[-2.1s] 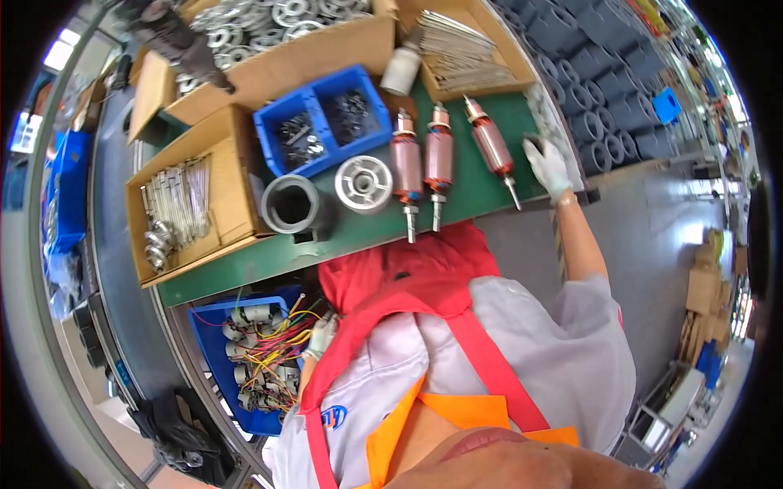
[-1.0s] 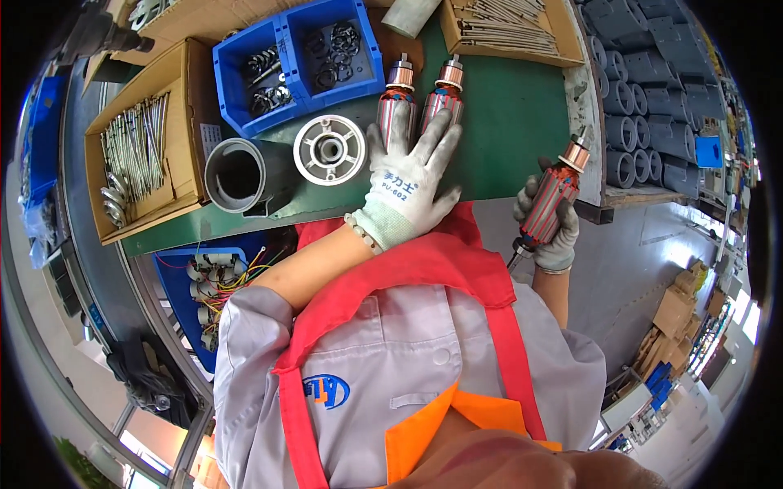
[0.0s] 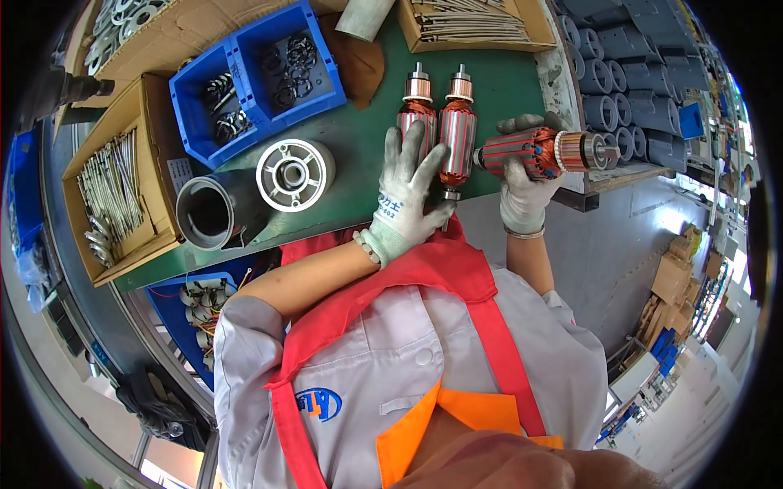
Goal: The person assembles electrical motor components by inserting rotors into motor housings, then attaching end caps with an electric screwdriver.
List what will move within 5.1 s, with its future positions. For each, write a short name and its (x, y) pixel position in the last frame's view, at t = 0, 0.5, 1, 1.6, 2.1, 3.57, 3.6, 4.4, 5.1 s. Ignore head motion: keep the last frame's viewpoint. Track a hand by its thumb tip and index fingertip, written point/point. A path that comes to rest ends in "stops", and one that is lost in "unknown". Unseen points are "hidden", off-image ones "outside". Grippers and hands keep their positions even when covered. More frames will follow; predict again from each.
copper-wound rotor: (535, 152) (550, 140) (558, 135) (561, 145) (563, 143) (570, 162) (556, 160) (408, 188) (313, 187)
copper-wound rotor: (417, 125) (447, 111) (450, 127) stops
copper-wound rotor: (456, 139) (485, 135) stops
round aluminium end cap: (294, 175) (294, 175) (294, 175) (294, 175) (294, 175) (313, 168) (320, 167) (339, 172) (329, 184)
grey cylindrical motor housing: (219, 210) (219, 210) (219, 210) (215, 210) (200, 215) (198, 207) stops
left hand: (447, 206)/(445, 146) (480, 199)/(480, 133) (375, 250)/(364, 195) (238, 224)/(202, 207) (207, 229)/(183, 216) (341, 196)/(277, 138) (347, 196)/(285, 135) (356, 214)/(307, 145) (361, 205)/(310, 145)
right hand: (502, 156)/(548, 116) (517, 139)/(561, 105) (540, 135)/(572, 103) (526, 154)/(578, 122) (532, 169)/(572, 114) (639, 142)/(593, 85) (625, 133)/(576, 81) (467, 193)/(470, 60) (317, 202)/(302, 128)

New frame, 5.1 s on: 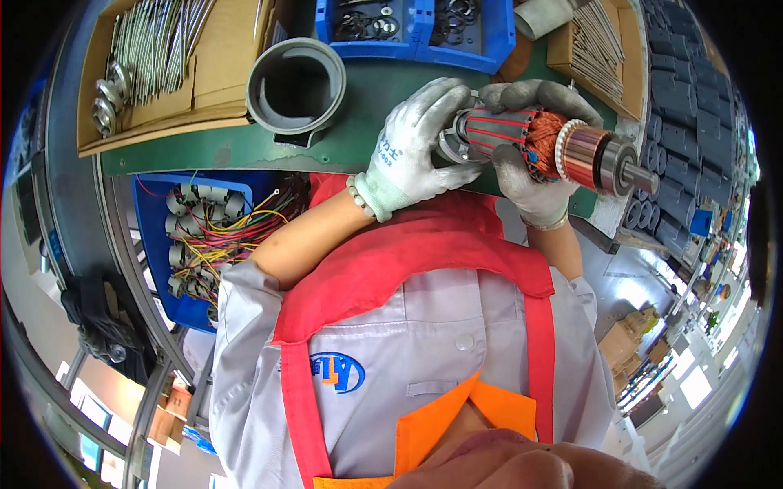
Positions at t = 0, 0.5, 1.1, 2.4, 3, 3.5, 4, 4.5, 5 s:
copper-wound rotor: (536, 142) (518, 138) (518, 144) (518, 144) (518, 144) (515, 145) (513, 147) (510, 148) (494, 176)
grey cylindrical motor housing: (297, 90) (297, 90) (297, 90) (369, 116) (211, 304) hidden (623, 220) (503, 143) (478, 166)
bottle-shaped metal mallet: (544, 13) (544, 13) (578, 15) (702, 147) hidden hidden (722, 113) (679, 55) (583, 26)
left hand: (471, 170)/(464, 93) (472, 172)/(462, 92) (359, 200)/(316, 161) (394, 158)/(367, 81) (272, 394)/(45, 121) unknown
right hand: (488, 152)/(540, 87) (512, 152)/(545, 56) (573, 28)/outside (680, 215)/(711, 140) unknown

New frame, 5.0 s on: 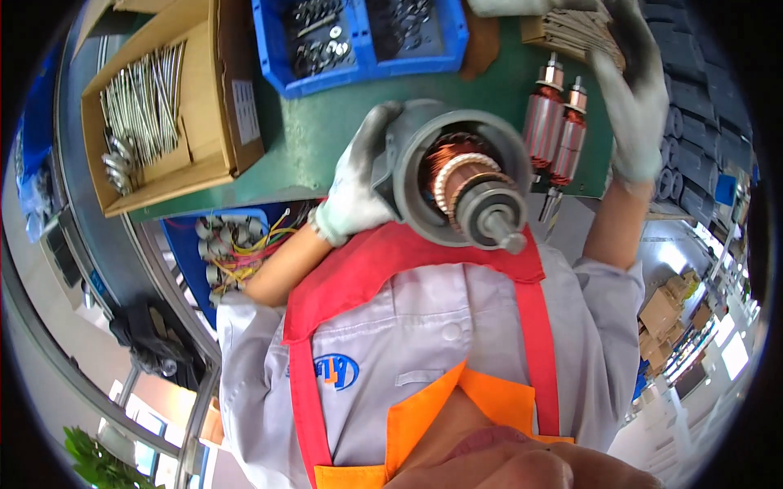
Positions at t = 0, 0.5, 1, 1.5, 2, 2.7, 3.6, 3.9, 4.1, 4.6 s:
copper-wound rotor: (465, 183) (485, 183) (483, 181) (471, 180) (479, 185) (466, 197) stops
grey cylindrical motor housing: (450, 174) (450, 171) (455, 167) (447, 168) (454, 170) (427, 167) stops
slotted end cap with wires: hidden hidden hidden hidden hidden hidden hidden (194, 252) (176, 249) (232, 183)
left hand: (426, 198)/(392, 112) (391, 97)/(427, 75) (430, 145)/(423, 93) (417, 142)/(401, 88) (432, 158)/(412, 92) (400, 213)/(345, 131) (214, 229)/(212, 231) (186, 274)/(177, 265) (167, 285)/(157, 262) (167, 252)/(183, 272)
right hand: (597, 46)/(616, 3) (463, 206)/(453, 111) (506, 110)/(477, 73) (463, 214)/(460, 78) (480, 210)/(477, 73) (411, 37)/(393, 5) (422, 8)/outside (536, 116)/(513, 89) (526, 192)/(504, 162) (501, 211)/(483, 209)

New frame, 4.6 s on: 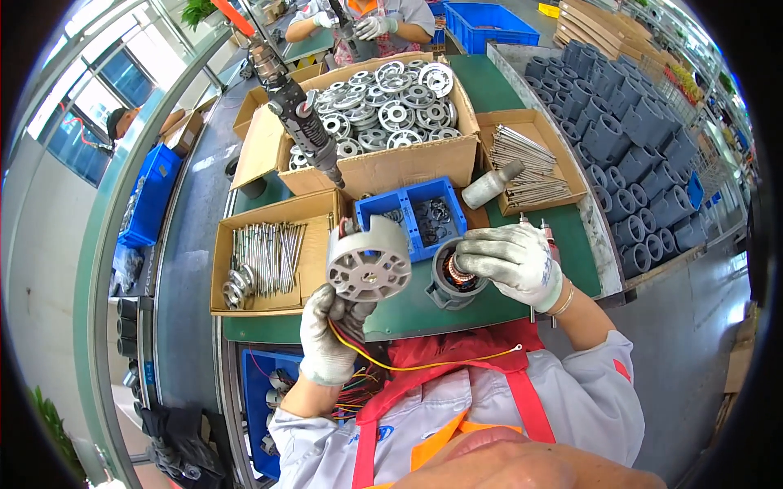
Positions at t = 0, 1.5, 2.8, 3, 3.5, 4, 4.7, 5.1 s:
slotted end cap with wires: (368, 263) (505, 225) (461, 257) stops
long steel bolt: hidden hidden hidden hidden hidden (269, 249) (401, 171) (465, 182)
long steel bolt: hidden hidden hidden hidden hidden hidden (581, 169) (551, 259)
left hand: (320, 289)/(324, 303) (473, 294)/(461, 243) (466, 292)/(450, 235) (473, 285)/(452, 234) (293, 254)/(283, 253) (267, 246)/(270, 240) (412, 191)/(422, 165) (460, 209)/(466, 185)
right hand: (481, 272)/(466, 262) (508, 274)/(520, 188) (473, 302)/(457, 232) (478, 300)/(462, 235) (485, 308)/(474, 219) (565, 152)/(563, 145) (596, 155)/(590, 150) (611, 240)/(595, 220)

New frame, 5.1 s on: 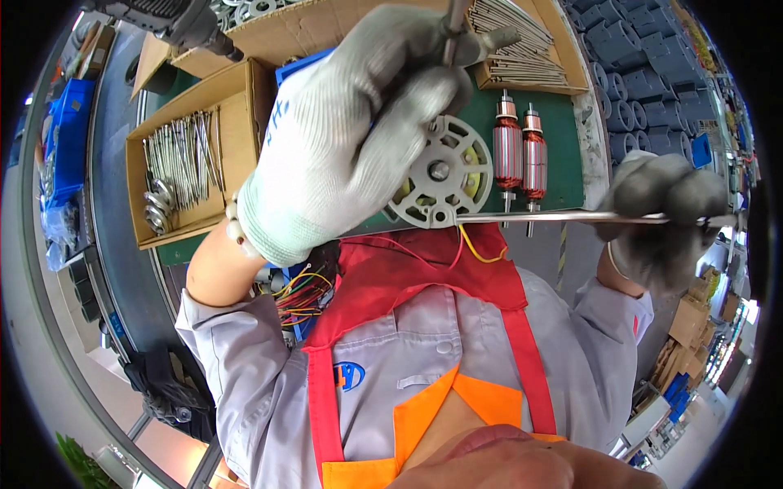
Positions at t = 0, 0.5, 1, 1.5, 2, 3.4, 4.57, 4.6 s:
slotted end cap with wires: (440, 171) (440, 171) (435, 176) (437, 173) (446, 178) (399, 156) (451, 170) (452, 170)
long steel bolt: (451, 43) (476, 62) (491, 107) (514, 117) (515, 115) hidden hidden hidden
long steel bolt: (587, 218) (552, 221) (510, 240) hidden hidden hidden hidden hidden
left hand: (436, 91)/(450, 49) (434, 126)/(446, 108) (433, 148)/(445, 118) (425, 147)/(445, 114) (426, 150)/(446, 121) (447, 251)/(419, 110) (439, 201)/(441, 118) (438, 195)/(441, 115)
right hand: (681, 239)/(677, 204) (557, 229)/(533, 197) (500, 241)/(472, 212) (480, 255)/(454, 227) (491, 254)/(471, 216) (443, 172)/(426, 113) outside outside

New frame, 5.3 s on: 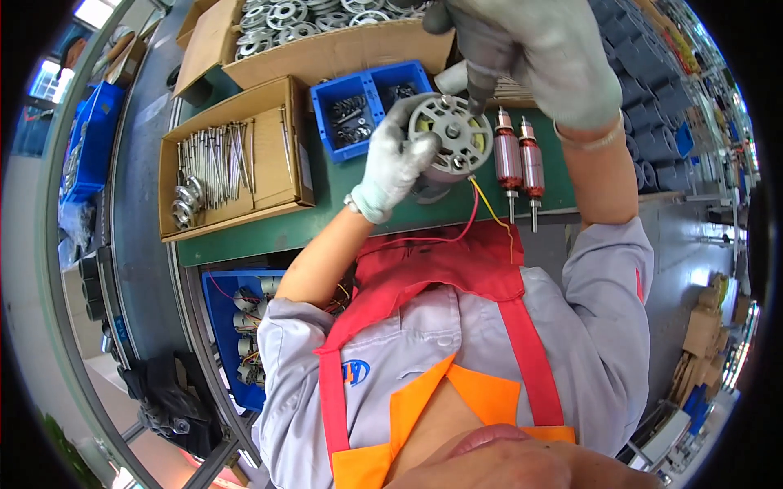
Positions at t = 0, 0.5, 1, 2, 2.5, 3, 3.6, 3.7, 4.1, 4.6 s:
round aluminium end cap: (429, 191) (435, 195) hidden hidden hidden hidden hidden hidden (485, 164) (493, 159)
grey cylindrical motor housing: (437, 181) (437, 184) (438, 191) (434, 193) (432, 195) (443, 186) (459, 174) (471, 172) (462, 164) (475, 154)
slotted end cap with wires: (450, 134) (441, 174) (447, 142) (441, 146) (437, 148) (437, 149) (441, 140) (450, 139) (430, 153) (437, 140)
black powered screwdriver: (483, 46) (494, 68) (476, 8) (478, 62) (489, 24) outside outside stops
left hand: (435, 139)/(435, 100) (425, 145)/(418, 112) (437, 150)/(426, 106) (407, 140)/(400, 113) (420, 149)/(400, 108) (409, 157)/(397, 119) (424, 162)/(399, 102) (449, 167)/(406, 89) (425, 149)/(387, 102) (471, 218)/(469, 180)
right hand: outside (433, 127)/(419, 49) outside (469, 117)/(447, 32) (493, 12)/outside (409, 30)/(386, 13) (509, 138)/(507, 84) (507, 178)/(498, 141) (490, 203)/(478, 175) (510, 254)/(496, 230)

